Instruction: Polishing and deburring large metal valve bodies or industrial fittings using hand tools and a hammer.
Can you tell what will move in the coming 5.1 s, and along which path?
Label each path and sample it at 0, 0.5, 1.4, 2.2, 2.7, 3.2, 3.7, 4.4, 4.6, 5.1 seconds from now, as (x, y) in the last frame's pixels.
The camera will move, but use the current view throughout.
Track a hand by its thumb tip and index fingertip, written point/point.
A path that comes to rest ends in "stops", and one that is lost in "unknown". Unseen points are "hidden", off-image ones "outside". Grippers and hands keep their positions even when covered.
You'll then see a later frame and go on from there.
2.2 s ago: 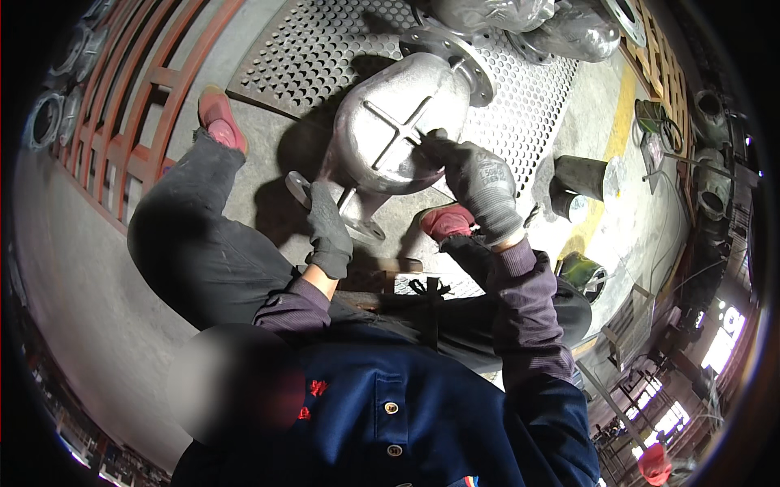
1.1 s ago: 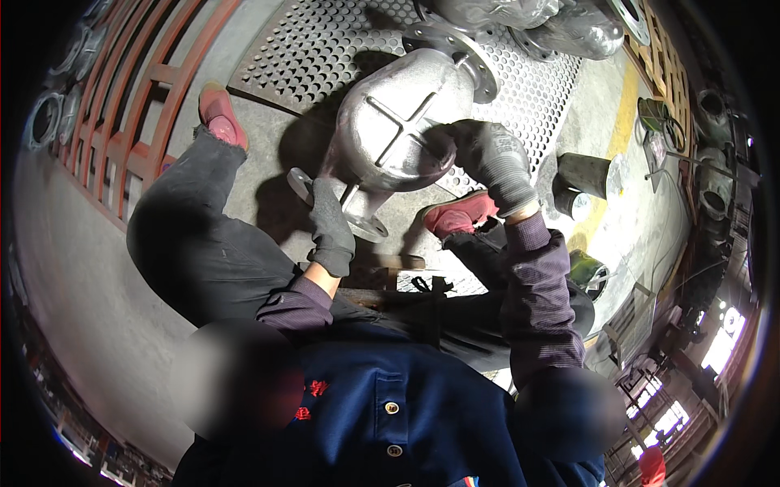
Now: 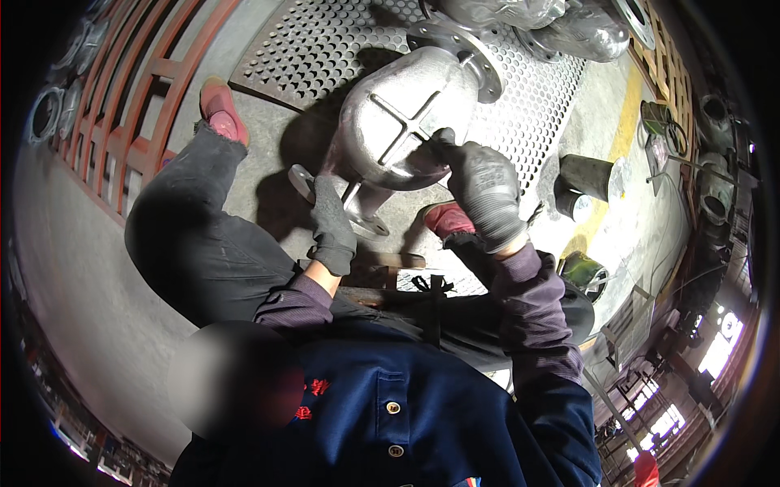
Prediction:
thin flat metal scraper: (427, 138) (435, 127) (456, 140) (435, 119) (437, 135) (431, 131) (442, 131) (440, 129) (440, 126) (431, 139)
right hand: (459, 165)/(448, 151) (447, 140)/(444, 144) (467, 158)/(469, 155) (467, 149)/(457, 130) (463, 153)/(450, 142) (453, 169)/(449, 163) (454, 136)/(462, 144) (468, 151)/(462, 137) (469, 151)/(453, 134) (457, 156)/(456, 153)

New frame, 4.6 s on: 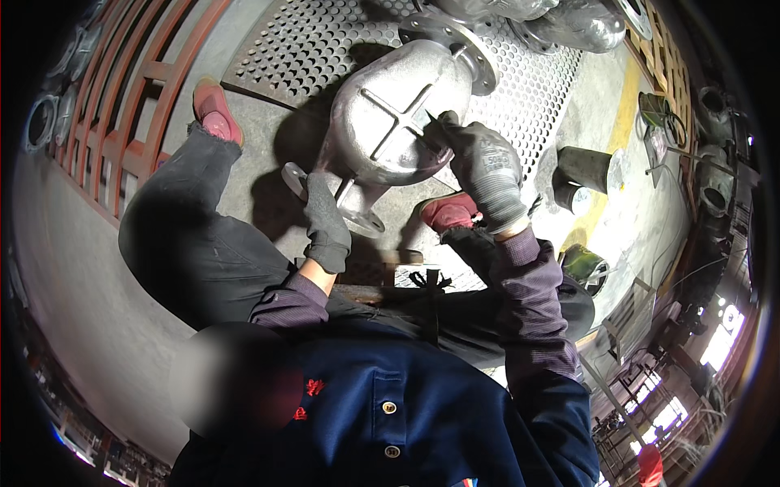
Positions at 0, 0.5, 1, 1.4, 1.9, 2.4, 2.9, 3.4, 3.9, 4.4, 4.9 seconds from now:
large flanged metal valve body: (395, 119) (395, 119) (396, 118) (394, 119) (396, 120) (392, 112) (370, 108) (378, 114) (386, 119) (408, 132) (419, 150)
thin flat metal scraper: (433, 119) (424, 133) (432, 122) (424, 121) (492, 142) (529, 182) (577, 237) (539, 214) (539, 214) hidden hidden
left hand: (312, 172)/(324, 177) (312, 170)/(321, 174) (310, 172)/(321, 173) (307, 174)/(318, 172) (314, 170)/(326, 176) (311, 165)/(307, 161) (288, 162)/(298, 155) (300, 182)/(311, 167) (312, 185)/(319, 171) (348, 196)/(352, 205) (331, 183)/(310, 178)
right hand: (462, 144)/(446, 127) (450, 149)/(449, 146) (443, 127)/(450, 141) (459, 143)/(444, 129) (514, 156)/(499, 140) (561, 207)/(535, 185) (567, 242)/(567, 233) (555, 228)/(553, 221) (516, 55)/(499, 47) (488, 75)/(479, 64) (513, 112)/(505, 102)

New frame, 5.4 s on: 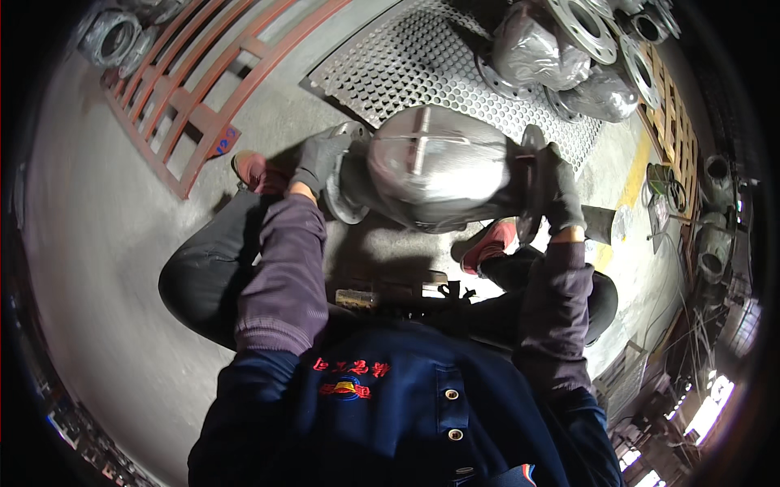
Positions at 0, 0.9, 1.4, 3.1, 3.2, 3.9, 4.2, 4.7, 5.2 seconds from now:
large flanged metal valve body: (436, 168) (314, 153) (310, 103) (195, 93) (276, 118) (266, 106) (261, 100) (308, 119) (303, 113)
pencil die grinder with black hose: hidden hidden hidden hidden hidden (432, 326) (436, 321) (465, 318) (563, 228)
left hand: (349, 136)/(346, 131) (227, 107)/(233, 112) (223, 82)/(224, 89) (276, 85)/(286, 88) (275, 74)/(284, 72) (241, 92)/(250, 94) (234, 73)/(241, 76) (289, 41)/(293, 44) (539, 257)/(560, 222)
right hand: (540, 151)/(531, 157) (669, 216)/(646, 167) (633, 247)/(630, 230) (477, 293)/(482, 281) (480, 306)/(486, 295) (467, 342)/(468, 349) (452, 325)/(459, 309) (470, 330)/(468, 327) (532, 304)/(556, 306)

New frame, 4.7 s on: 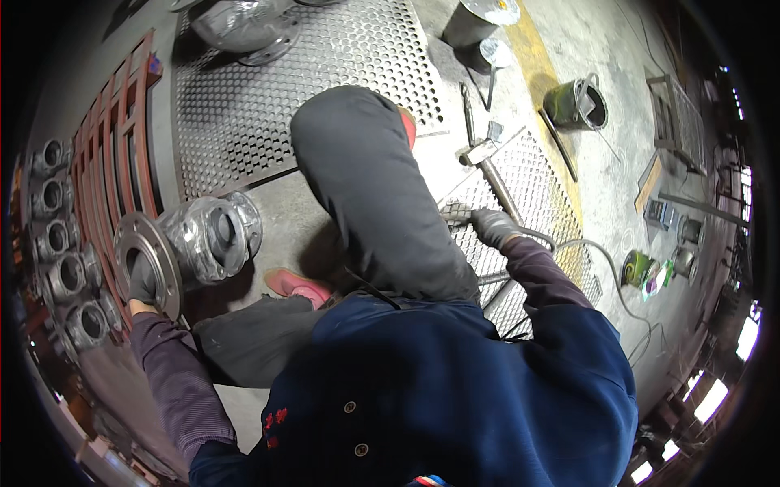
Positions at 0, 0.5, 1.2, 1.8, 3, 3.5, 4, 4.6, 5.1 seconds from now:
large flanged metal valve body: (195, 246) (166, 268) (166, 268) (197, 240) (230, 229) stops
pencil die grinder with black hose: (463, 218) (198, 193) (193, 273) (222, 183) (222, 215) (214, 226) (209, 234) stops
left hand: (137, 233)/(143, 228) (164, 275)/(196, 192) (168, 269)/(194, 247) (131, 262)/(134, 267) (147, 253)/(163, 248) (148, 247)/(158, 231) (159, 267)/(148, 235) (160, 265)/(147, 234) (159, 256)/(150, 229)
right hand: (477, 224)/(474, 222) (283, 249)/(303, 223) (215, 288)/(231, 301) (229, 198)/(234, 179) (232, 232)/(234, 214) (231, 234)/(223, 214) (227, 237)/(225, 224) (219, 242)/(218, 231) (223, 243)/(222, 229)

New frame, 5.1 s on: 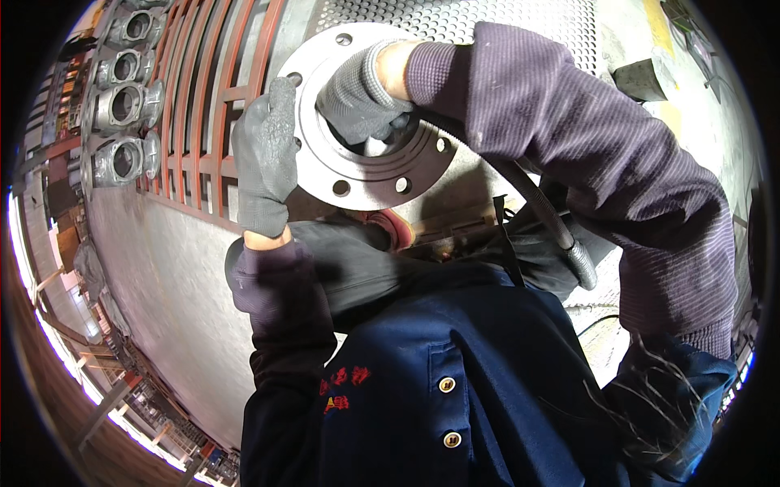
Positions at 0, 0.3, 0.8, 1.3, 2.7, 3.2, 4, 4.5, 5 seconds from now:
pencil die grinder with black hose: (351, 122) (346, 121) (340, 126) (338, 128) (337, 125) (338, 128) (335, 130) (343, 126) (341, 125)
left hand: (291, 109)/(295, 74) (281, 124)/(293, 77) (274, 130)/(286, 80) (277, 115)/(286, 77) (282, 105)/(285, 77) (281, 102)/(285, 85) (274, 118)/(281, 79) (294, 96)/(291, 91) (283, 94)/(287, 104)
right hand: (382, 135)/(385, 121) (382, 137)/(383, 123) (385, 139)/(383, 124) (385, 136)/(381, 121) (368, 104)/(354, 96) (368, 94)/(359, 92) (366, 93)/(356, 92) (380, 95)/(365, 96) (380, 98)/(362, 92)

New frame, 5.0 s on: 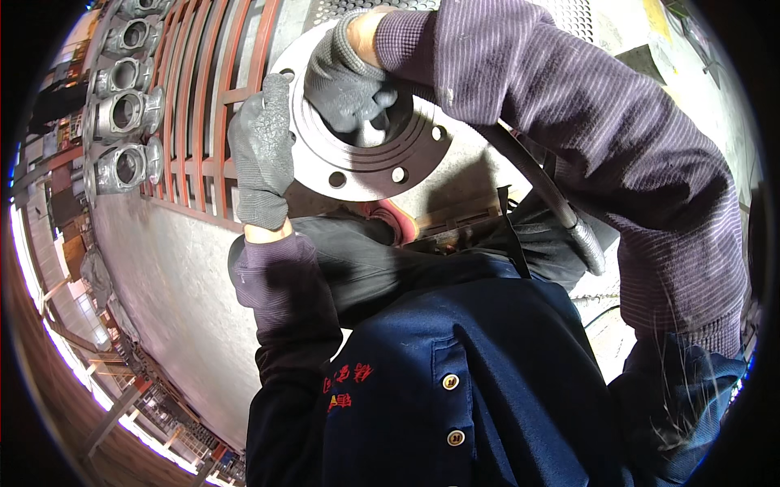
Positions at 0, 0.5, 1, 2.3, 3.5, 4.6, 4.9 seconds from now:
large flanged metal valve body: (363, 117) (363, 117) (368, 108) (369, 105) (314, 116) (341, 114) (346, 115)
pencil die grinder with black hose: (344, 117) (344, 116) (384, 95) (480, 125) (300, 49) (366, 27) (366, 35)
left hand: (285, 86)/(289, 97) (289, 93)/(284, 90) (288, 85)/(292, 101) (282, 73)/(304, 86) (239, 110)/(258, 127) (244, 96)/(272, 122) (248, 94)/(274, 120)
right hand: (381, 89)/(363, 84) (345, 112)/(333, 107) (406, 99)/(405, 95) (514, 143)/(499, 136) (332, 60)/(328, 48) (401, 13)/(395, 5) (386, 35)/(378, 27)

